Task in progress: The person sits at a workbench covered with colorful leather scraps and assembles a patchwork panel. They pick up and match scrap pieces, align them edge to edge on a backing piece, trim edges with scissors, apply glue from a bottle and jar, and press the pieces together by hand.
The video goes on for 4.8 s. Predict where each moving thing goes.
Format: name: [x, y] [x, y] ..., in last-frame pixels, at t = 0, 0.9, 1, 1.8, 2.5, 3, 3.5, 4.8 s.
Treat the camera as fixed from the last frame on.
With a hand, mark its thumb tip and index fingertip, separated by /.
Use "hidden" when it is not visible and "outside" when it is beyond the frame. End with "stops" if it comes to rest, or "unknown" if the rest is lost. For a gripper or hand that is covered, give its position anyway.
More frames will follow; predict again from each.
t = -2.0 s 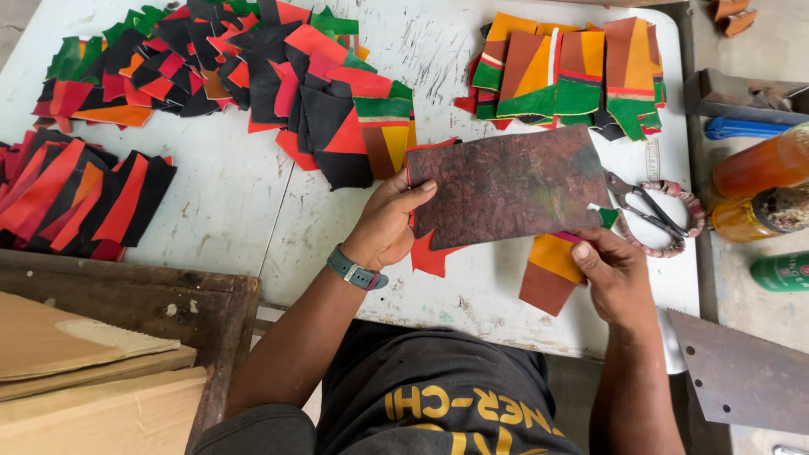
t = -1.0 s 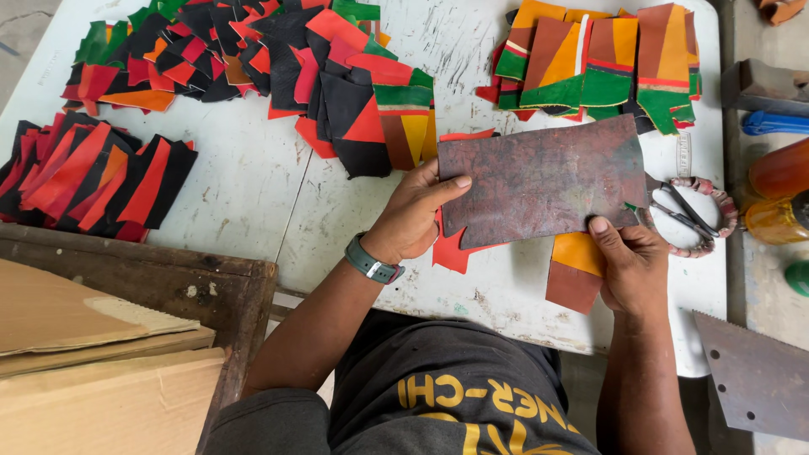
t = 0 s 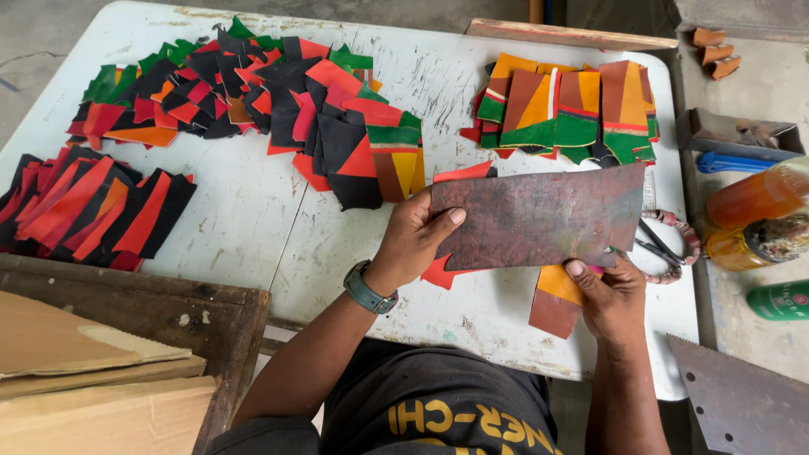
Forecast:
dark brown notched backing sheet: [536, 219] [508, 262] [505, 259] [484, 249] [473, 252] [473, 256] [466, 251] [551, 255]
red and black leather piece: [441, 270] [427, 291] [424, 287] [413, 280] [401, 280] [403, 283] [401, 280] [427, 235]
green, magenta, yellow and brown striped leather piece: [560, 291] [527, 211] [522, 211] [487, 207] [487, 212] [478, 216] [467, 213] [473, 240]
left hand: [460, 212]/[467, 200] [450, 241]/[458, 221] [448, 238]/[455, 219] [431, 233]/[437, 213] [419, 236]/[426, 220] [422, 240]/[427, 225] [417, 237]/[420, 221] [438, 224]/[447, 204]
right hand: [575, 268]/[575, 253] [541, 231]/[545, 213] [541, 231]/[545, 212] [505, 240]/[503, 220] [506, 231]/[503, 210] [498, 238]/[494, 215] [507, 236]/[500, 215] [469, 225]/[471, 208]

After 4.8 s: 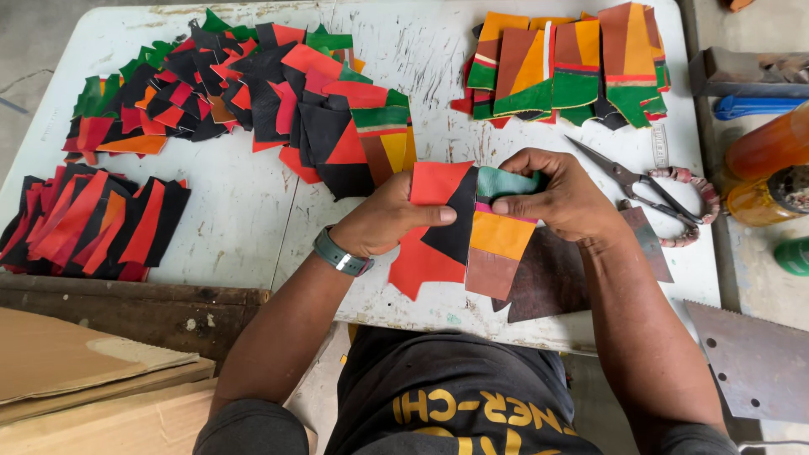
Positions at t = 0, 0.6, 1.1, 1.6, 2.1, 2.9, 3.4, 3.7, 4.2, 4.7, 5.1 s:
red and black leather piece: [436, 231] [457, 223] [475, 228] [477, 233] [476, 223] [480, 207] [479, 243] [474, 244] [477, 253] [453, 268] [458, 270]
green, magenta, yellow and brown striped leather piece: [501, 234] [514, 216] [538, 243] [537, 242] [531, 241] [531, 230] [538, 246] [532, 249] [514, 245] [505, 276] [508, 278]
left hand: [450, 216]/[462, 187] [483, 210]/[484, 172] [500, 240]/[506, 195] [499, 241]/[507, 198] [494, 236]/[490, 198] [494, 218]/[484, 199] [499, 226]/[517, 201] [500, 224]/[509, 210] [498, 231]/[492, 217] [478, 251]/[487, 224] [481, 254]/[489, 221]
right hand: [494, 213]/[496, 190] [513, 222]/[504, 186] [519, 243]/[525, 210] [524, 241]/[524, 213] [513, 236]/[517, 209] [505, 225]/[514, 210] [534, 244]/[531, 209] [542, 249]/[530, 216] [517, 240]/[525, 236] [501, 261]/[504, 236] [501, 259]/[506, 232]

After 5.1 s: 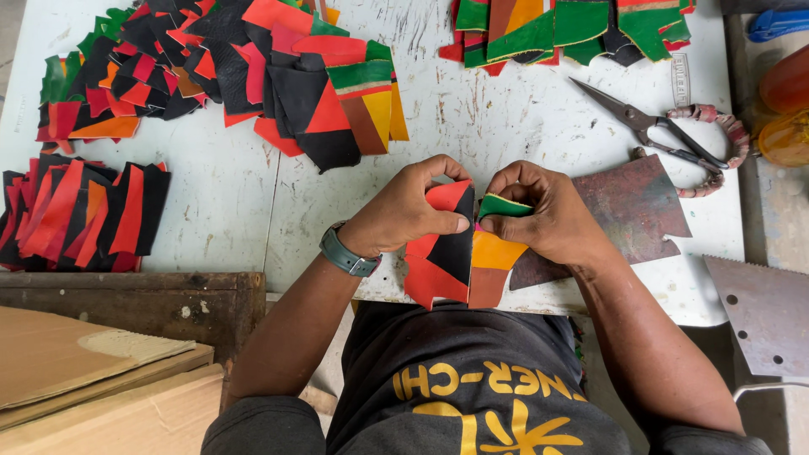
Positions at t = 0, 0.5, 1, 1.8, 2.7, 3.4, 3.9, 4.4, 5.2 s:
red and black leather piece: [440, 245] [446, 249] [452, 241] [453, 242] [451, 241] [445, 256] [433, 253] [452, 224] [463, 180]
green, magenta, yellow and brown striped leather piece: [496, 249] [499, 245] [505, 245] [507, 249] [509, 249] [507, 260] [482, 254] [509, 234] [543, 182]
left hand: [463, 226]/[472, 187] [466, 222]/[464, 187] [473, 207]/[476, 183] [475, 211]/[481, 192] [481, 203]/[483, 187] [478, 220]/[480, 205] [460, 213]/[449, 197] [474, 191]/[465, 165] [483, 188]/[491, 172]
right hand: [488, 229]/[491, 199] [486, 227]/[494, 196] [495, 214]/[503, 192] [493, 214]/[498, 202] [502, 204]/[502, 200] [496, 228]/[496, 220] [471, 225]/[476, 209] [504, 203]/[509, 161] [545, 206]/[531, 171]

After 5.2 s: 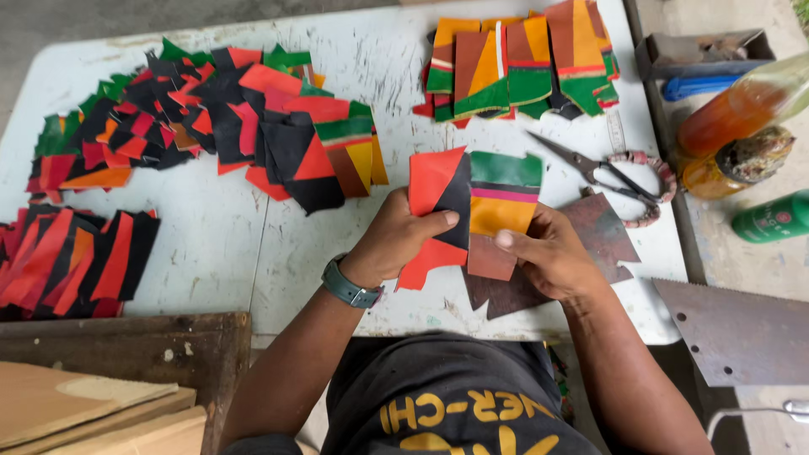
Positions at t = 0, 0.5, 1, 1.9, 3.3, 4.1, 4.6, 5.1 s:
red and black leather piece: [437, 212] [444, 215] [451, 201] [441, 168] [447, 145] [475, 152] [482, 147] [464, 199]
green, magenta, yellow and brown striped leather piece: [502, 212] [513, 222] [518, 210] [516, 181] [531, 151] [559, 172] [569, 170] [543, 197]
left hand: [454, 219]/[460, 206] [464, 232]/[465, 197] [469, 227]/[464, 184] [451, 219]/[450, 198] [475, 208]/[473, 186] [493, 209]/[492, 181] [497, 204]/[492, 186] [459, 201]/[470, 177]
right hand: [504, 231]/[493, 204] [499, 230]/[489, 219] [490, 228]/[491, 214] [481, 229]/[473, 208] [492, 210]/[482, 199] [513, 203]/[508, 177] [518, 202]/[519, 183] [513, 225]/[504, 207]

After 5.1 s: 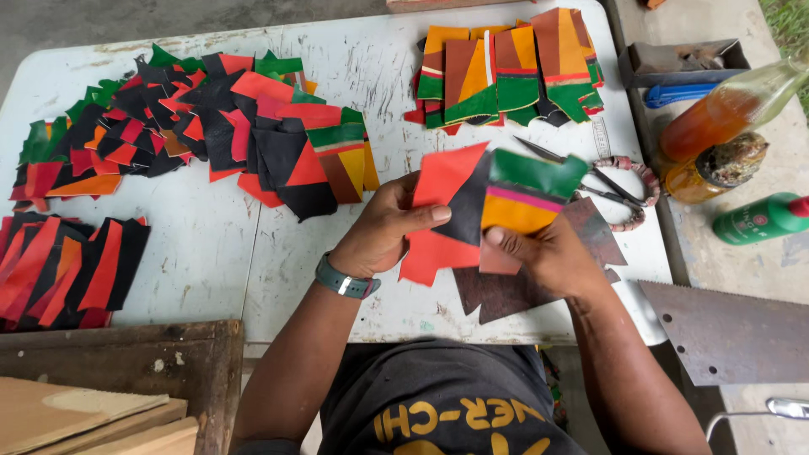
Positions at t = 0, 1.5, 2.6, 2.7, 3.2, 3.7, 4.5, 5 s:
red and black leather piece: [447, 211] [456, 237] [445, 244] [446, 242] [450, 238] [450, 238] [446, 262] [450, 280]
green, magenta, yellow and brown striped leather piece: [522, 209] [493, 223] [483, 229] [479, 229] [487, 224] [490, 226] [504, 263] [499, 285]
left hand: [443, 213]/[453, 190] [462, 267]/[466, 208] [452, 273]/[457, 210] [449, 272]/[457, 211] [459, 268]/[464, 204] [457, 269]/[462, 205] [457, 242]/[459, 188] [469, 260]/[481, 227]
right hand: [495, 235]/[486, 217] [478, 255]/[478, 253] [470, 264]/[469, 259] [474, 243]/[474, 230] [458, 284]/[468, 241] [461, 297]/[467, 252] [551, 239]/[564, 220] [491, 253]/[491, 246]

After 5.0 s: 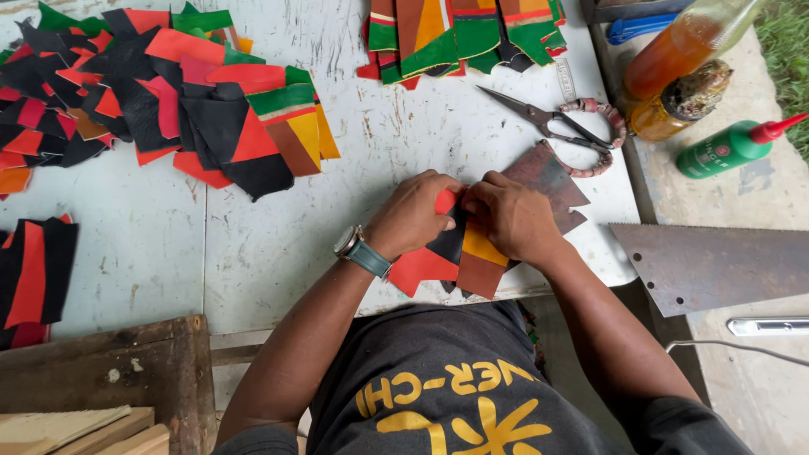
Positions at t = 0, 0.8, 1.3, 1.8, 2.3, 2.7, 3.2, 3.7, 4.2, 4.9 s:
red and black leather piece: [434, 246] [436, 238] [440, 220] [438, 219] [433, 217] [427, 207] [308, 156] [247, 119] stops
green, magenta, yellow and brown striped leather piece: [483, 246] [489, 240] [468, 246] [463, 248] [492, 214] [486, 194] [366, 125] [297, 88] stops
brown, yellow and green patchwork piece with white stripe: [426, 33] [426, 33] [426, 33] [426, 33] [426, 33] [426, 33] [426, 33] [426, 33] [414, 6] outside
left hand: [452, 225]/[461, 190] [450, 218]/[448, 168] [456, 204]/[480, 155] [454, 212]/[469, 159] [441, 195]/[435, 177] [448, 167]/[449, 150] [312, 64]/[306, 46] [489, 23]/outside outside outside
right hand: [474, 216]/[472, 208] [504, 200]/[498, 193] [495, 218]/[489, 213] [475, 216]/[473, 211] [578, 139]/[550, 128] [484, 181]/[486, 154] [557, 152]/[551, 138] [514, 63]/[519, 33] [523, 37]/outside [509, 41]/outside

